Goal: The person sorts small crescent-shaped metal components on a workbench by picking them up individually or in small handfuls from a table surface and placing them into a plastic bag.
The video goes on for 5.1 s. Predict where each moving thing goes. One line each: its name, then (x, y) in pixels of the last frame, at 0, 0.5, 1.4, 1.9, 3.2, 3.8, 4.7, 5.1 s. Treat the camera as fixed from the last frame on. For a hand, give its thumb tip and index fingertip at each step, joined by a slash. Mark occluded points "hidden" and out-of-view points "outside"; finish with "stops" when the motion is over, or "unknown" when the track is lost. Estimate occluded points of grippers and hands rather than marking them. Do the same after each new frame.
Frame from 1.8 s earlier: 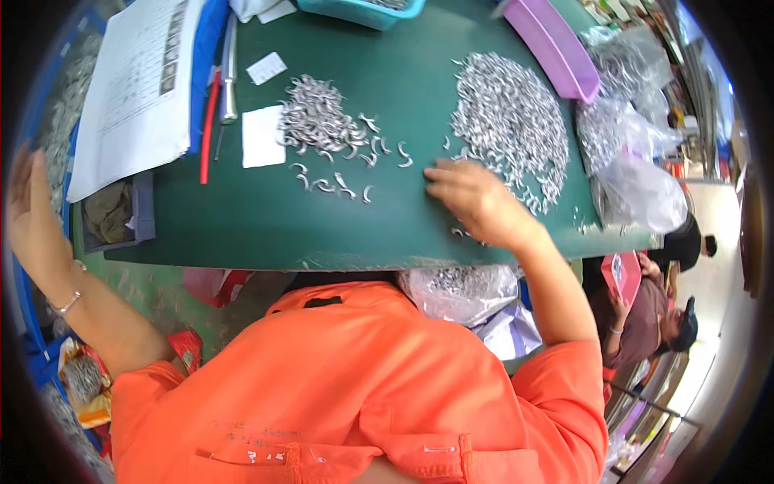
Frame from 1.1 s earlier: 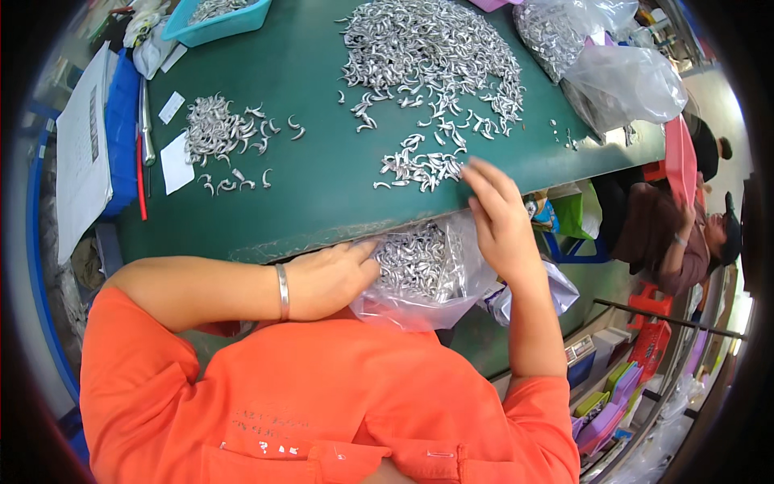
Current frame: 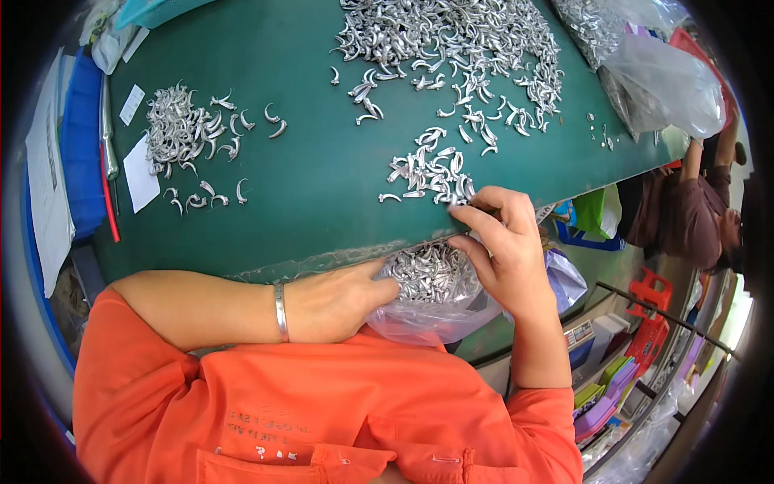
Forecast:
handful of crescent metal components: hidden hidden hidden hidden (478, 115) (448, 167) (425, 171) (445, 194)
right hand: (459, 241)/(461, 223) (448, 287)/(442, 259) (452, 266)/(448, 251) (442, 289)/(424, 271) (463, 159)/(463, 117) (510, 162)/(498, 128) (455, 263)/(439, 244) (457, 185)/(445, 160)

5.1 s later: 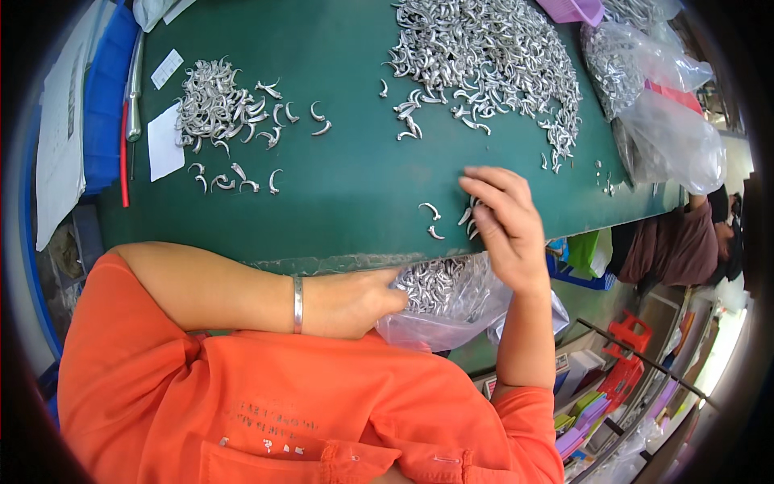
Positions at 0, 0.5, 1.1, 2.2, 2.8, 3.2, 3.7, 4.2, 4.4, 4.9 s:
handful of crescent metal components: (462, 215) (436, 220) hidden hidden hidden hidden hidden hidden hidden hidden
handful of crescent metal components: hidden hidden (466, 180) (454, 202) hidden hidden hidden hidden hidden hidden
handful of crescent metal components: hidden hidden hidden hidden hidden (470, 152) (471, 186) stops
right hand: (473, 208)/(467, 184) (443, 217)/(442, 205) (484, 157)/(467, 138) (454, 226)/(459, 204) (343, 125)/(329, 102) (513, 160)/(494, 139) (475, 248)/(492, 221) (464, 264)/(469, 251) (493, 256)/(496, 249) (473, 216)/(480, 205)

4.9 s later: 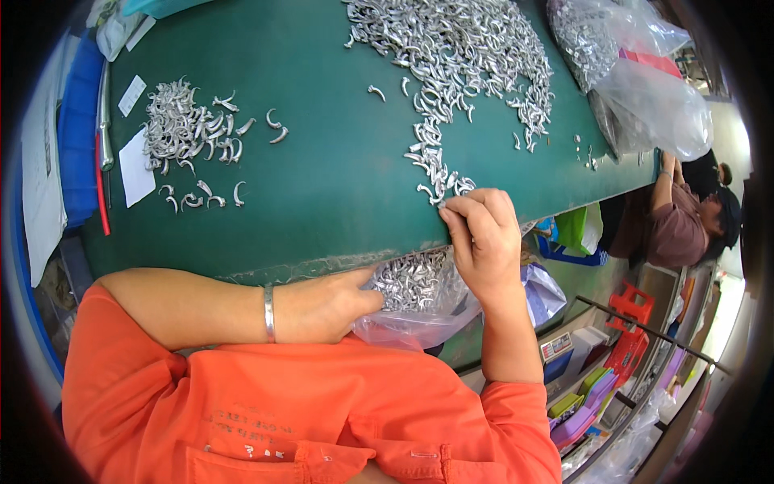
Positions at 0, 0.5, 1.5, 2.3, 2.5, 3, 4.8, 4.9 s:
clear plastic bag of metal components: (416, 298) (440, 291) (425, 296) (416, 301) stops
single crescent metal component: (443, 207) outside hidden hidden hidden hidden hidden hidden
left hand: (352, 314)/(361, 309) (365, 317)/(380, 310) (359, 321)/(367, 312) stops
right hand: (448, 209)/(455, 197) outside (470, 238)/(477, 222) (442, 254)/(450, 232) (440, 267)/(444, 238) (431, 235)/(428, 216) (442, 225)/(443, 212) (441, 223)/(443, 211)

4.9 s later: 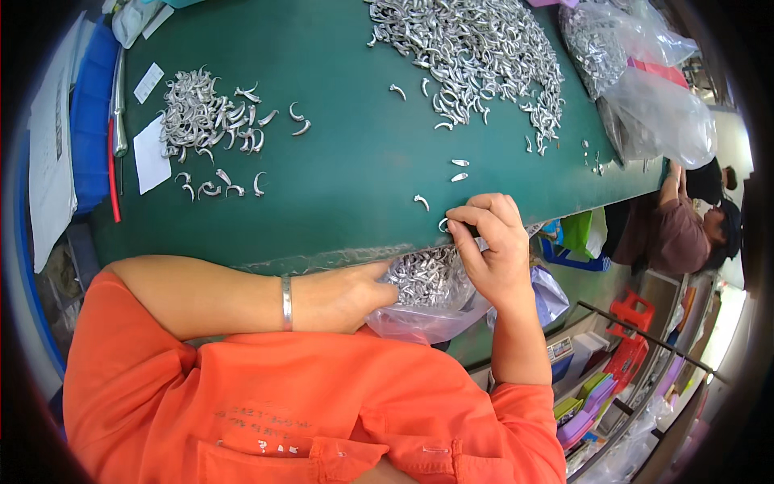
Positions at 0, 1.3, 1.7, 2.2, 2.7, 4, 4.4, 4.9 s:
clear plastic bag of metal components: (428, 293) (445, 290) (442, 289) (430, 291) (428, 294) (436, 290) (422, 297) (448, 287)
handful of crescent metal components: hidden (448, 99) (439, 190) (434, 192) (432, 191) (422, 238) hidden hidden
left hand: (366, 309)/(372, 303) (374, 308)/(384, 301) (370, 312)/(376, 303) (369, 315)/(373, 304) (373, 315)/(376, 303) (377, 319)/(385, 306) (384, 317)/(398, 303) (390, 326)/(395, 310)
right hand: (454, 219)/(457, 208) (457, 125)/(437, 94) (495, 198)/(469, 171) (471, 252)/(467, 230) (447, 252)/(453, 229) (421, 165)/(413, 116) (446, 279)/(428, 273) (438, 142)/(418, 116)

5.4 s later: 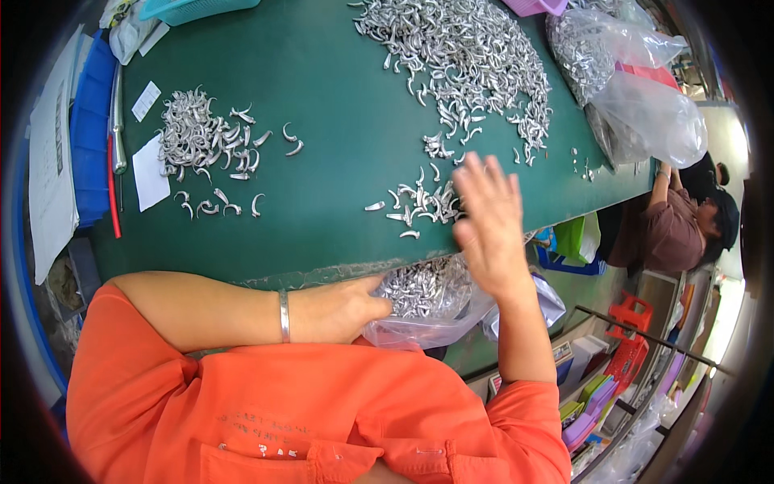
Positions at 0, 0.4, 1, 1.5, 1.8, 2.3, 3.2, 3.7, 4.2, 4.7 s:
clear plastic bag of metal components: (427, 300) (423, 304) (423, 304) (413, 304) (417, 302) (408, 315) (416, 309) (423, 302) (425, 301) (417, 306)
right hand: (451, 224)/(451, 176) (446, 220)/(447, 200) (458, 209)/(448, 197) (444, 269)/(444, 253) (457, 251)/(461, 240) (385, 201)/(360, 173) (426, 273)/(427, 245) (481, 222)/(477, 195) (497, 244)/(495, 219) (458, 254)/(446, 235)

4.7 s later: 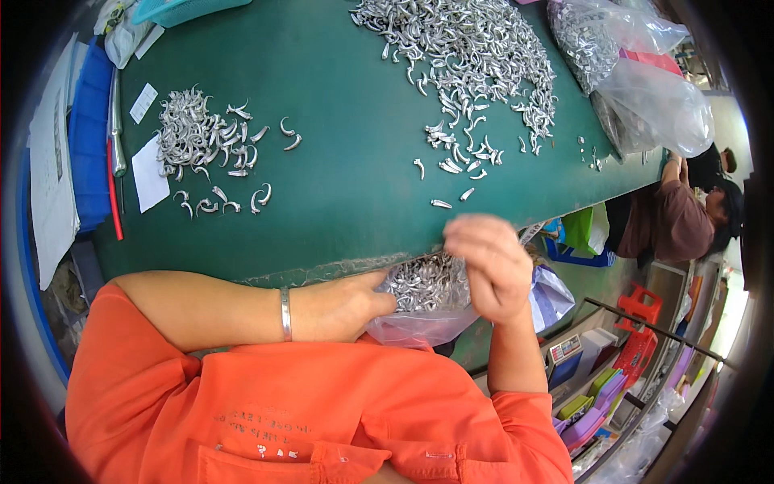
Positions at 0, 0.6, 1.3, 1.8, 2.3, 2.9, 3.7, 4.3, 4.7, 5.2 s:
clear plastic bag of metal components: (423, 299) (437, 294) (436, 293) (437, 293) (434, 295) (443, 291) (430, 295) stops
handful of crescent metal components: hidden hidden hidden hidden hidden (418, 100) (436, 193) (436, 193) (424, 211) hidden
right hand: (464, 245)/(450, 225) (489, 194)/(481, 163) (466, 164)/(450, 146) (470, 143)/(448, 111) (448, 175)/(425, 146) (460, 129)/(436, 99) (481, 246)/(466, 226) (475, 242)/(453, 224) (469, 199)/(447, 172) (461, 226)/(438, 206)

